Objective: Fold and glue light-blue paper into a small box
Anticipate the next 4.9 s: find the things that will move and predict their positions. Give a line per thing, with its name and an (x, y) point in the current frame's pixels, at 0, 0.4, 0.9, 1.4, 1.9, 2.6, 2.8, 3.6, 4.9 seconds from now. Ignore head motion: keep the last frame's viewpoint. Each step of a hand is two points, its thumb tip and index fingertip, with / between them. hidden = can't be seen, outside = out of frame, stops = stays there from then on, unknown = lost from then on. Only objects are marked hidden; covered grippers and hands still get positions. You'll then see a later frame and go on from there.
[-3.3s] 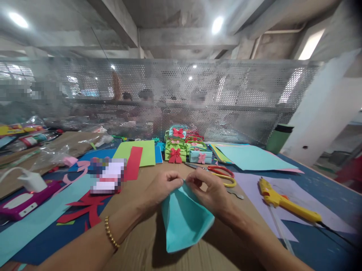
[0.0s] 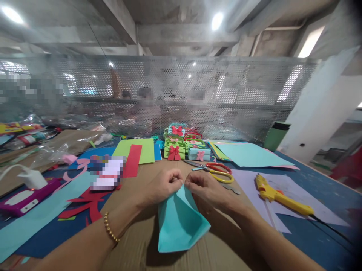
light-blue folded paper box: (181, 221) (181, 221) (183, 222) (181, 220) (182, 224) (183, 190) (184, 189) (185, 193) (194, 207)
left hand: (182, 183)/(179, 187) (182, 182)/(179, 187) (188, 175)/(190, 176) (185, 179)/(179, 186) (187, 180)/(179, 187) (174, 157)/(181, 167) (179, 162)/(180, 169) (182, 169)/(175, 175) (190, 179)/(186, 185)
right hand: (185, 184)/(193, 191) (185, 182)/(193, 191) (184, 185)/(196, 192) (183, 184)/(195, 192) (184, 185)/(196, 192) (196, 168)/(198, 177) (197, 168)/(201, 177) (195, 169)/(202, 178) (192, 176)/(198, 184)

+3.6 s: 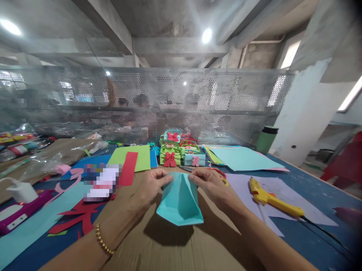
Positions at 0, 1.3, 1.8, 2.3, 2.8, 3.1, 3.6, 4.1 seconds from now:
light-blue folded paper box: (180, 199) (188, 214) (181, 195) (183, 193) (180, 194) (178, 193) (178, 193) (179, 190)
left hand: (176, 176)/(170, 181) (184, 185)/(180, 192) (172, 171)/(172, 179) (177, 177)/(180, 184) (177, 176)/(181, 177) (175, 175)/(176, 184) (174, 175)/(174, 185) (176, 178)/(178, 187)
right hand: (188, 175)/(196, 184) (186, 182)/(192, 190) (194, 170)/(195, 171) (191, 174)/(188, 174) (189, 177)/(188, 178) (189, 178)/(186, 176) (189, 180)/(184, 178) (187, 178)/(188, 187)

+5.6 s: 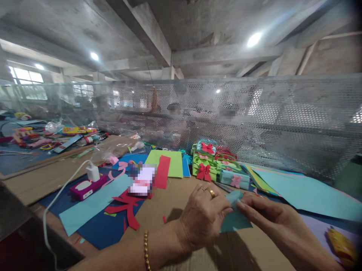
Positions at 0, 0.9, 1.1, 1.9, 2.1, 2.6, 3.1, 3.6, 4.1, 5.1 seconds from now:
light-blue folded paper box: (235, 212) (233, 211) (233, 209) (233, 208) (232, 208) (232, 208) (230, 206) (228, 205) (231, 210) (232, 215)
left hand: (230, 206)/(228, 210) (229, 205)/(228, 211) (230, 204)/(228, 210) (227, 204)/(228, 210) (229, 205)/(228, 210) (228, 205)/(228, 210) (229, 203)/(227, 207) (229, 200)/(226, 204) (224, 201)/(226, 204) (226, 205)/(229, 211)
right hand: (234, 208)/(242, 221) (233, 208)/(238, 216) (234, 207)/(239, 217) (233, 207)/(237, 217) (234, 207)/(237, 216) (234, 207)/(237, 217) (233, 209)/(233, 212) (233, 210)/(228, 209) (239, 201)/(237, 213) (237, 205)/(240, 219)

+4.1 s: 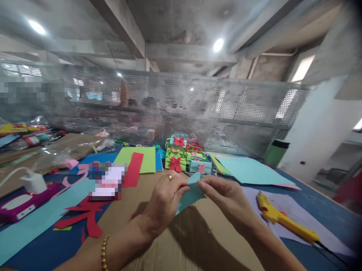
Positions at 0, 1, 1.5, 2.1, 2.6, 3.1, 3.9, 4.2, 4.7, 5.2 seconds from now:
light-blue folded paper box: (191, 193) (191, 197) (192, 197) (193, 198) (189, 197) (193, 212) (189, 213) (189, 211) (188, 213) (189, 214)
left hand: (186, 186)/(188, 188) (187, 189)/(190, 194) (189, 190)/(190, 195) (191, 193)/(195, 195) (186, 185)/(188, 189) (190, 188)/(192, 190) (193, 188)/(194, 191) (190, 184)/(191, 186) (191, 185)/(193, 192) (191, 182)/(193, 187)
right hand: (197, 183)/(196, 194) (194, 187)/(198, 198) (193, 194)/(199, 201) (193, 196)/(201, 203) (200, 182)/(196, 176) (197, 188)/(196, 195) (196, 187)/(196, 194) (197, 186)/(195, 190) (194, 190)/(194, 193) (195, 188)/(196, 196)

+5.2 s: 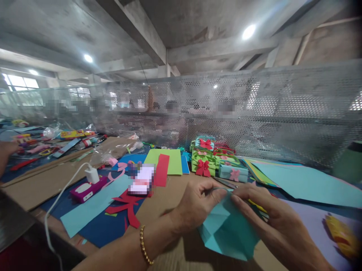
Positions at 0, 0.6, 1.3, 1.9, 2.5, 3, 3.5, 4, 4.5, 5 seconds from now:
light-blue folded paper box: (228, 227) (224, 221) (220, 224) (216, 227) (216, 230) (218, 223) (219, 219) (218, 232) (229, 242) (226, 215)
yellow hot glue gun: (343, 236) (343, 236) (343, 236) (343, 236) (343, 236) (343, 236) (343, 236) (343, 236) outside outside
left hand: (229, 191)/(231, 197) (218, 180)/(215, 186) (220, 182)/(214, 189) (216, 189)/(215, 188) (222, 190)/(222, 190) (201, 166)/(214, 177) (219, 189)/(212, 188) (222, 197)/(216, 193) (236, 207)/(228, 207) (226, 196)/(227, 200)
right hand: (234, 198)/(235, 207) (247, 183)/(237, 185) (238, 196)/(227, 191) (234, 204)/(224, 200) (232, 204)/(229, 211) (237, 199)/(238, 209) (237, 198)/(236, 207) outside outside outside/(350, 222)

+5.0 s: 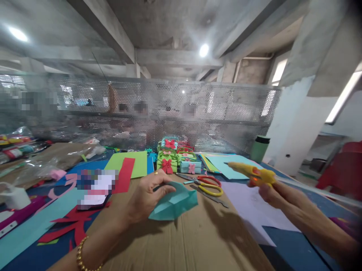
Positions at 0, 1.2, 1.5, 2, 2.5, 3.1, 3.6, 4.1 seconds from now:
yellow hot glue gun: (253, 173) (220, 193) (221, 196) (220, 196) (219, 198) (218, 202) (220, 206) (225, 200)
right hand: (258, 184)/(249, 186) (226, 203)/(215, 204) (228, 208)/(217, 210) (226, 208)/(215, 207) unknown

